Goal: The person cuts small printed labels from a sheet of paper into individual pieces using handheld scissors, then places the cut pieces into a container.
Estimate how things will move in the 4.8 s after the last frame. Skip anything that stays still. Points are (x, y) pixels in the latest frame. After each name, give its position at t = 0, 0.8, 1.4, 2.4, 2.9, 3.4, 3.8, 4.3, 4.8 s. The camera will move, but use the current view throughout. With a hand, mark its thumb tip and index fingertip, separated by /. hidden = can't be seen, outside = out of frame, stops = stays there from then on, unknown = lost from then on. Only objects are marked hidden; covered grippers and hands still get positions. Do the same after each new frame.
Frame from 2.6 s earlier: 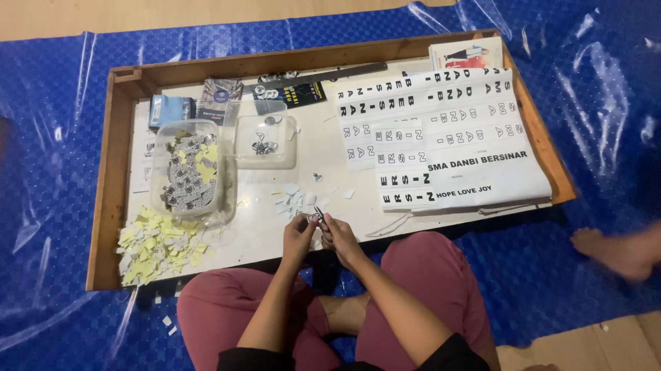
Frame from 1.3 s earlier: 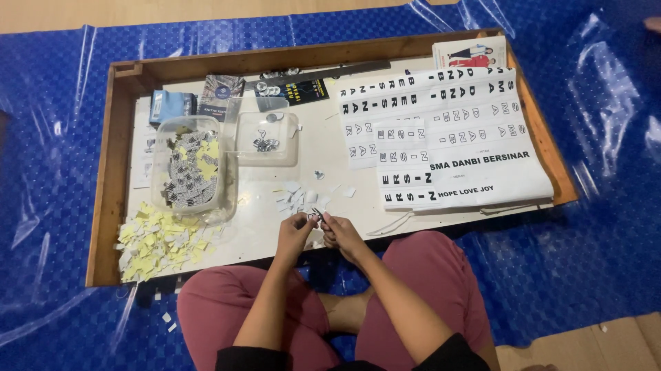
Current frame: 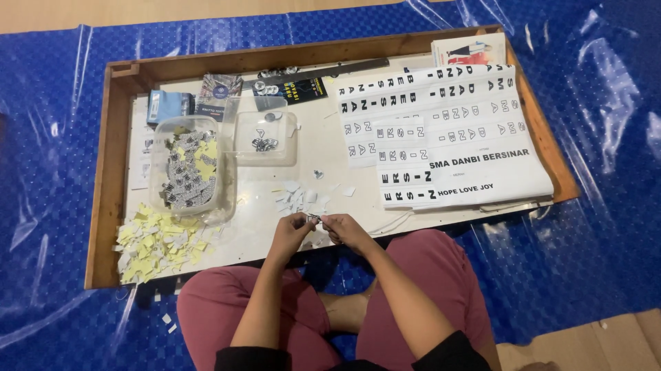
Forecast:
left hand: (316, 222)/(311, 231) (322, 219)/(319, 225) (319, 217)/(319, 220) (318, 217)/(319, 220) (313, 213)/(314, 214) (316, 216)/(316, 217) (319, 216)/(319, 217) (313, 214)/(312, 218) (314, 212)/(314, 215)

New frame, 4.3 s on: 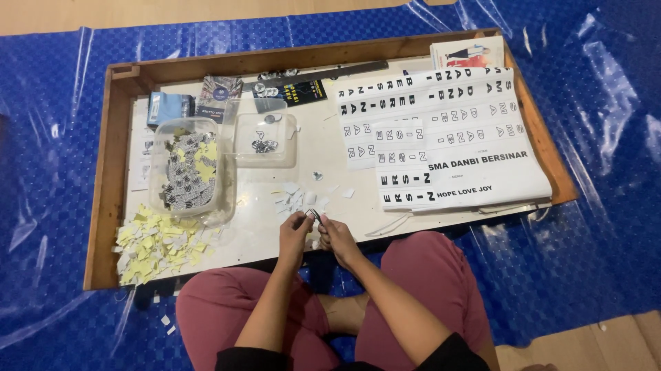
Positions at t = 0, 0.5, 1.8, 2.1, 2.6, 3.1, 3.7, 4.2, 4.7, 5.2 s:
small black scissors: (318, 218) (319, 218) (321, 218) (320, 218) (320, 218) (320, 218) (320, 217) (321, 217) (335, 212) (334, 211)
left hand: (312, 216)/(311, 220) (313, 214)/(313, 217) (316, 216)/(318, 220) (315, 215)/(315, 219) (315, 217)/(315, 220) (314, 217)/(314, 220) (317, 219)/(317, 221) (318, 219)/(317, 221) (323, 224)/(322, 227) (319, 218)/(319, 221)
right hand: (321, 213)/(323, 232) (323, 213)/(327, 232) (324, 213)/(324, 232) (324, 213)/(324, 232) (323, 213)/(327, 232) (322, 215)/(327, 232) (323, 214)/(327, 232) (325, 214)/(328, 231) (323, 216)/(327, 217) (325, 216)/(325, 216)

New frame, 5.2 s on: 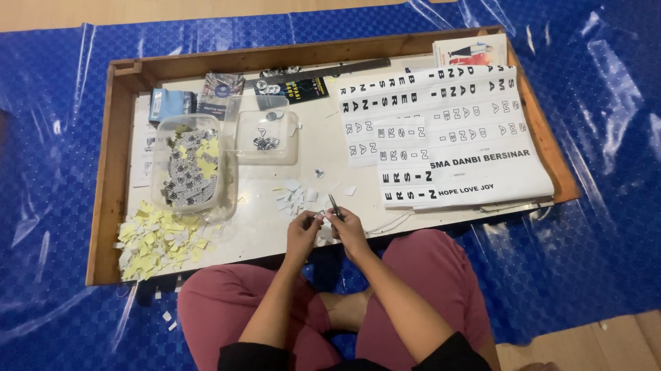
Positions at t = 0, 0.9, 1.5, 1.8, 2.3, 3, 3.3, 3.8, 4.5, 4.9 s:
small black scissors: (336, 208) (324, 217) (323, 216) (323, 215) (335, 209) (334, 213) (330, 218) (352, 205) (351, 201) (355, 198)
small cut letter label: (320, 215) (316, 215) (317, 215) (317, 214) (322, 219) (321, 221) (310, 220) (269, 178) (271, 141) hidden
pile of white paper scraps: (297, 197) (297, 197) (297, 197) (297, 197) (297, 197) (297, 197) (297, 197) (297, 197) (297, 197) (314, 208)
left hand: (321, 216)/(321, 218) (318, 213)/(319, 216) (317, 213)/(318, 217) (318, 215)/(318, 217) (325, 220)/(323, 224) (318, 220)/(318, 220) (311, 217)/(312, 219) (265, 175)/(263, 173) (276, 151)/(277, 141) (314, 225)/(311, 195)
right hand: (327, 213)/(327, 214) (328, 208)/(322, 228) (328, 209)/(325, 229) (328, 210)/(326, 229) (324, 212)/(328, 221) (327, 218)/(327, 219) (320, 220)/(322, 220) (350, 202)/(350, 202) stops

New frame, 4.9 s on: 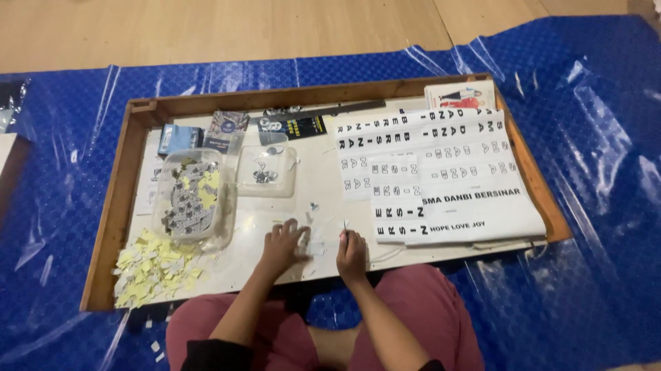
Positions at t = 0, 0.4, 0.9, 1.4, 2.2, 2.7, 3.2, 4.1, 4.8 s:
small black scissors: (346, 234) (348, 231) (326, 241) (317, 247) (338, 239) (346, 234) (358, 230) stops
pile of white paper scraps: (307, 242) (297, 236) (298, 234) (293, 235) (304, 236) (301, 237) (295, 239) (210, 265) (221, 266)
left hand: (306, 258)/(305, 229) (284, 239)/(282, 224) (293, 246)/(288, 233) (295, 262)/(278, 235) (281, 221)/(284, 222) (285, 237)/(284, 227) (323, 244)/(320, 222) (248, 239)/(228, 233) (308, 259)/(313, 240)
right hand: (343, 234)/(341, 238) (349, 231)/(346, 235) (327, 243)/(318, 241) (314, 250)/(307, 254) (338, 242)/(330, 245) (344, 237)/(335, 242) (355, 233)/(345, 237) stops

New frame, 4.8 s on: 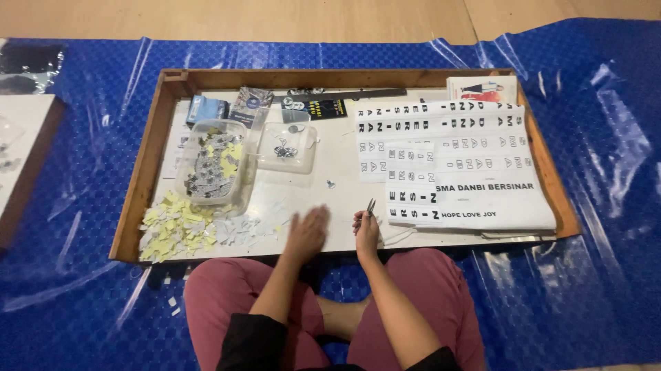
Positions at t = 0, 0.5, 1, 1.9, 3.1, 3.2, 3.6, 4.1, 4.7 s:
small black scissors: (370, 209) (350, 219) (385, 212) (379, 208) (369, 208) (377, 204) (466, 216) (428, 216) (418, 213)
pile of white paper scraps: (244, 229) (244, 229) (232, 230) (209, 221) stops
left hand: (323, 229)/(330, 211) (326, 224)/(324, 216) (283, 215)/(260, 204) (222, 231)/(217, 238) (244, 222)/(243, 219) (229, 230)/(233, 228) (345, 227)/(343, 217) (406, 216)/(386, 202) (409, 206)/(387, 196)
right hand: (368, 211)/(357, 216) (354, 214)/(342, 213) (385, 208)/(375, 209) (377, 209)/(367, 211) (368, 210)/(358, 216) (375, 208)/(364, 211) (454, 209)/(451, 213) (408, 214)/(419, 220) (406, 211)/(410, 219)

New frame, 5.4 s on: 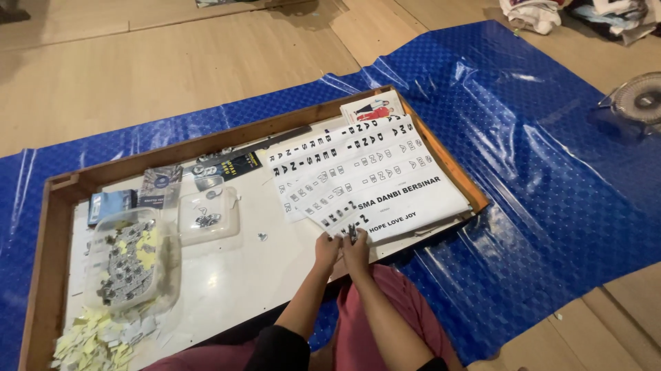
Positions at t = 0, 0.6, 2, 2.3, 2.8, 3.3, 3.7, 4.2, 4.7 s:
small black scissors: (352, 234) (355, 232) (282, 312) (275, 315) (273, 308) (274, 305) stops
paper sheet printed ERSIN: (326, 201) (277, 237) (255, 254) (255, 253) (260, 251) (267, 253) (269, 253) (269, 256) (272, 258)
left hand: (335, 233)/(323, 229) (256, 261)/(256, 252) (250, 296)/(253, 306) (252, 294)/(249, 310) (258, 294)/(255, 311) (265, 297)/(266, 310) (266, 298)/(268, 311) (265, 299)/(265, 313) (267, 305)/(268, 315)
right hand: (345, 234)/(356, 229) (349, 238)/(351, 234) (280, 301)/(274, 311) (273, 307)/(266, 318) (271, 302)/(268, 315) (273, 300)/(271, 314) stops

